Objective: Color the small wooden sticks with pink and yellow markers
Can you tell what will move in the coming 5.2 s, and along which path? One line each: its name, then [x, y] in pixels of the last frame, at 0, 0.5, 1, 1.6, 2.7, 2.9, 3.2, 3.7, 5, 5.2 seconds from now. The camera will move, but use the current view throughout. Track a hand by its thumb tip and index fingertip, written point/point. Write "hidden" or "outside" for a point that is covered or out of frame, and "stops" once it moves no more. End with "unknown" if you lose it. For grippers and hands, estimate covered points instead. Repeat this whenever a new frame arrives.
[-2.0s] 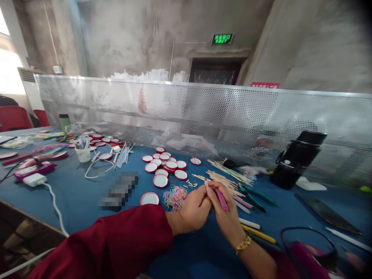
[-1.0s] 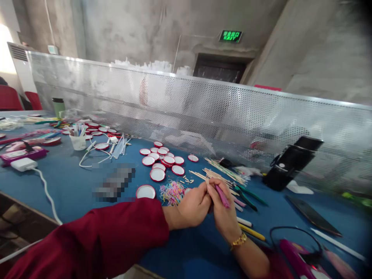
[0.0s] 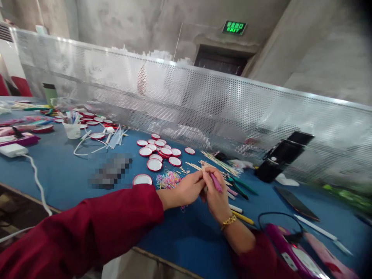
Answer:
pink marker: [215, 181] [233, 182] [226, 181] [226, 182] [229, 179] [226, 180] [223, 183] [221, 183] [219, 182] [217, 181]
small wooden stick: [203, 170] [201, 179] [202, 179] [201, 179] [202, 181] [202, 182] stops
left hand: [211, 179]/[214, 183] [207, 176]/[206, 184] [209, 176]/[205, 183] [206, 176]/[204, 183] [204, 173]/[204, 181] [206, 174]/[204, 182] [208, 175]/[203, 183] [206, 177]/[204, 184] stops
right hand: [205, 172]/[203, 173] [226, 170]/[218, 165] [214, 172]/[215, 173] [218, 170]/[213, 165] [220, 170]/[213, 167] [219, 170]/[211, 169] [209, 173]/[209, 174] stops

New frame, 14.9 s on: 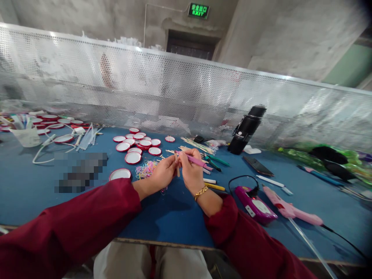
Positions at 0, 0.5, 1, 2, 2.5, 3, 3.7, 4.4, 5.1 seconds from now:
small wooden stick: [177, 166] [178, 166] [177, 165] [177, 162] [179, 164] [180, 156] [177, 155] [179, 163] [176, 165]
left hand: [181, 160]/[180, 167] [181, 158]/[179, 167] [181, 159]/[178, 167] [180, 153]/[178, 162] [185, 160]/[188, 165] [186, 163]/[187, 163] [185, 163]/[188, 160] [181, 165]/[183, 167] [180, 159]/[180, 167]
right hand: [182, 152]/[184, 156] [182, 153]/[184, 156] [182, 153]/[183, 156] [187, 149]/[187, 147] [179, 154]/[185, 148] [180, 154]/[187, 148] [178, 155]/[184, 149] [190, 149]/[184, 147] [183, 151]/[185, 152]

